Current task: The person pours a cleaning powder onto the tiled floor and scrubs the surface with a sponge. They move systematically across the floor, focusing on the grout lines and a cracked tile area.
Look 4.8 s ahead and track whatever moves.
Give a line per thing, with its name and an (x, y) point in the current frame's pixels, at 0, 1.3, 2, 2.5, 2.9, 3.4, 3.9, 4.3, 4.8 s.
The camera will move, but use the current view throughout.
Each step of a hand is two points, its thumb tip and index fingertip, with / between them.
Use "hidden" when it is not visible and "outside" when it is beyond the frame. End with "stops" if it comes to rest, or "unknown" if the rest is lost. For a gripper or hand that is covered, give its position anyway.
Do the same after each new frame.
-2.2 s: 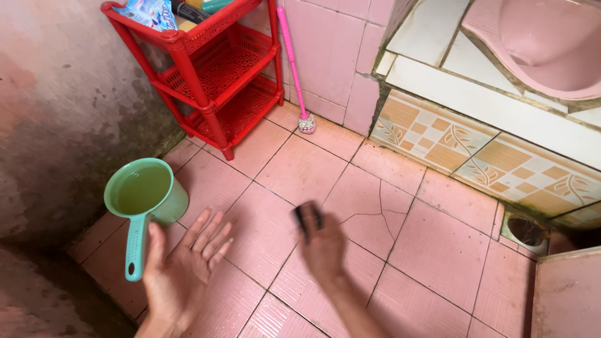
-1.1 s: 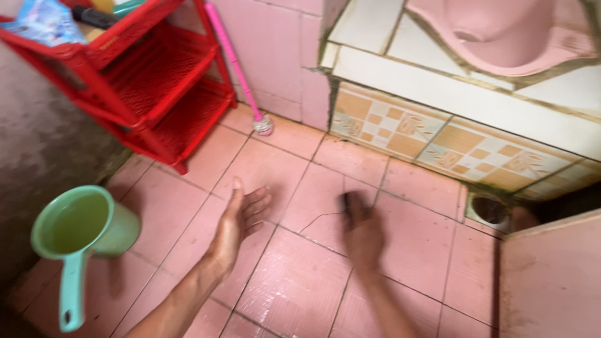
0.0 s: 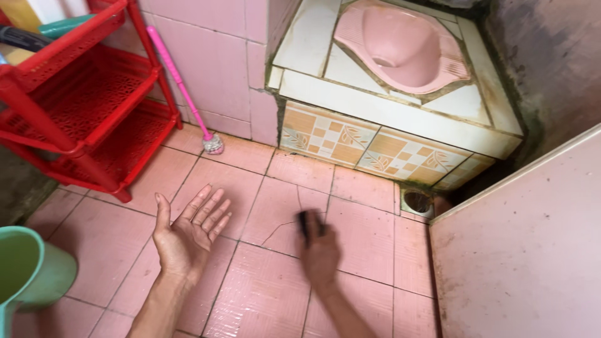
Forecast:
black scrubbing sponge: (309, 223) (190, 225) (307, 177) (209, 275) (320, 208) (291, 221) (199, 247) (273, 161) (206, 226)
left hand: (157, 197)/(209, 190) (54, 242)/(122, 227) (36, 252)/(109, 234) (106, 226)/(162, 214) (69, 243)/(134, 226) (102, 246)/(163, 233) (91, 265)/(151, 260) (56, 263)/(125, 251) (48, 301)/(116, 265)
right hand: (301, 234)/(313, 210) (190, 240)/(188, 215) (295, 187)/(307, 166) (210, 293)/(204, 257) (312, 219)/(319, 196) (283, 234)/(291, 207) (197, 266)/(196, 235) (264, 174)/(273, 151) (201, 240)/(205, 211)

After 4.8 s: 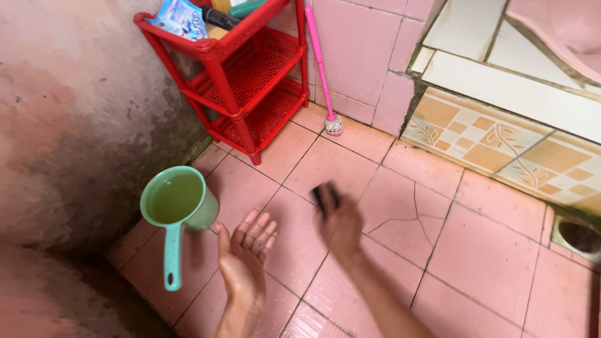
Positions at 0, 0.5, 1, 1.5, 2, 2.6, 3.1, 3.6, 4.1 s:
black scrubbing sponge: (325, 197) (353, 226) (309, 296) outside outside outside outside outside outside
left hand: (214, 224)/(256, 211) (200, 278)/(239, 250) (238, 303)/(273, 276) (242, 302)/(284, 284) outside outside outside outside outside
right hand: (318, 209)/(327, 183) (342, 243)/(354, 217) (304, 313)/(315, 277) outside outside outside outside outside outside

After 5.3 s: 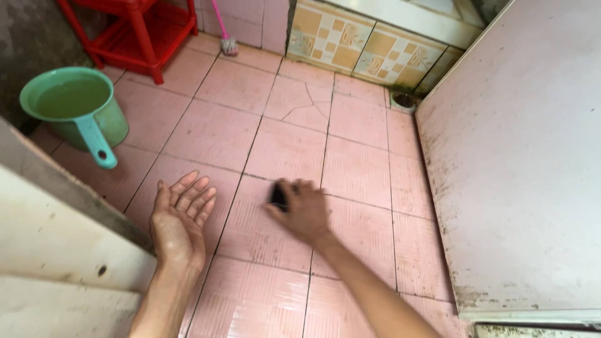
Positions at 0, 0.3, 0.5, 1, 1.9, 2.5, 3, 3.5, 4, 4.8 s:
black scrubbing sponge: (279, 196) (377, 217) (368, 218) (267, 206) (263, 214) (391, 170) (268, 239) (354, 150) (254, 222) (326, 159)
left hand: (159, 186)/(196, 177) (167, 186)/(203, 178) (178, 184)/(213, 177) (165, 188)/(199, 181) (180, 188)/(211, 180) (169, 192)/(201, 184) (166, 190)/(206, 180) (162, 202)/(199, 194) (177, 200)/(210, 193) (193, 199)/(223, 197)
right hand: (265, 208)/(284, 181) (357, 222)/(378, 204) (348, 223)/(370, 206) (250, 217)/(269, 187) (248, 225)/(273, 196) (374, 170)/(399, 163) (259, 249)/(277, 209) (340, 154)/(362, 140) (251, 233)/(262, 197) (317, 167)/(332, 145)

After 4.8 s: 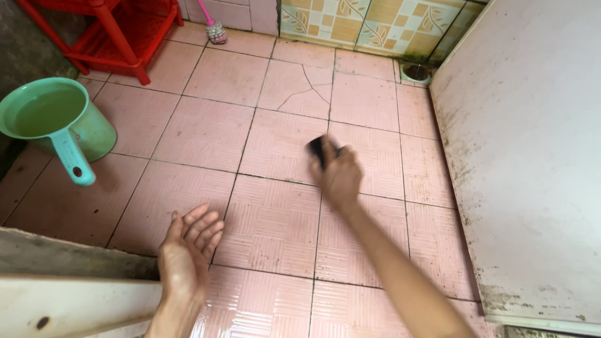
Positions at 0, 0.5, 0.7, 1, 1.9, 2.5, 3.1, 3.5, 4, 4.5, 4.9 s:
black scrubbing sponge: (322, 149) (267, 190) (341, 127) (305, 170) (291, 151) (265, 166) (263, 175) (238, 204) (324, 125) (211, 170) (242, 105)
left hand: (172, 216)/(207, 208) (162, 226)/(198, 215) (153, 234)/(189, 219) (159, 232)/(194, 217) (149, 234)/(186, 221) (126, 218)/(175, 187) (123, 215)/(172, 185) (121, 219)/(170, 188) (108, 219)/(157, 190) (122, 194)/(180, 162) (107, 187)/(167, 156)
right hand: (314, 160)/(328, 133) (269, 205)/(265, 180) (325, 138)/(343, 117) (299, 182)/(312, 154) (285, 160)/(299, 134) (260, 179)/(269, 152) (257, 191)/(268, 160) (237, 224)/(238, 190) (313, 133)/(329, 111) (215, 190)/(208, 166) (234, 121)/(243, 92)

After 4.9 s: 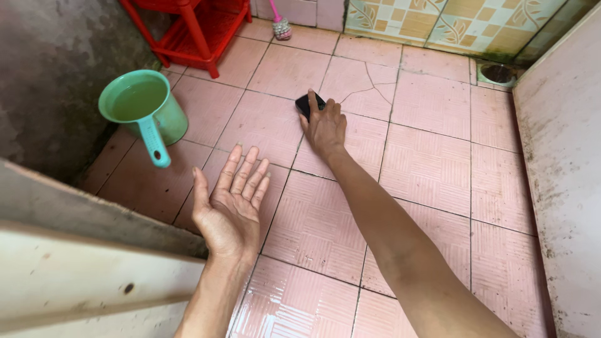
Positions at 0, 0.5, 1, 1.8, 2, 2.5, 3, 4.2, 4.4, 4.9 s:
black scrubbing sponge: (309, 104) (263, 217) (416, 127) (329, 282) (457, 323) (274, 265) (451, 328) (515, 300) (412, 262) (466, 274)
left hand: (193, 171)/(241, 148) (185, 192)/(234, 168) (210, 221)/(244, 213) (214, 235)/(261, 215) (217, 246)/(275, 224) (172, 251)/(244, 218) (163, 251)/(240, 224) (203, 245)/(268, 230) (203, 244)/(268, 229) (214, 243)/(275, 233)
right hand: (300, 119)/(312, 91) (264, 236)/(262, 199) (398, 139)/(419, 116) (327, 299)/(329, 258) (443, 335)/(451, 290) (268, 284)/(277, 243) outside/(443, 297) (485, 295)/(528, 282) (398, 269)/(430, 249) (445, 278)/(482, 257)

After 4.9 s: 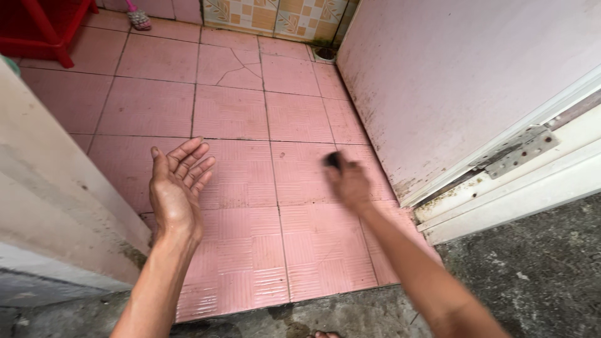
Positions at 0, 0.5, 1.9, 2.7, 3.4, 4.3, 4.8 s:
black scrubbing sponge: (334, 161) (295, 146) (290, 139) (253, 141) (245, 136) (288, 141) (239, 152)
left hand: (151, 151)/(198, 142) (150, 157)/(195, 147) (151, 173)/(190, 166) (153, 144)/(193, 139) (153, 152)/(192, 148) stops
right hand: (324, 168)/(340, 149) (286, 160)/(299, 138) (287, 145)/(286, 126) (244, 148)/(244, 130) (237, 146)/(238, 128) (279, 150)/(279, 132) (229, 160)/(228, 139)

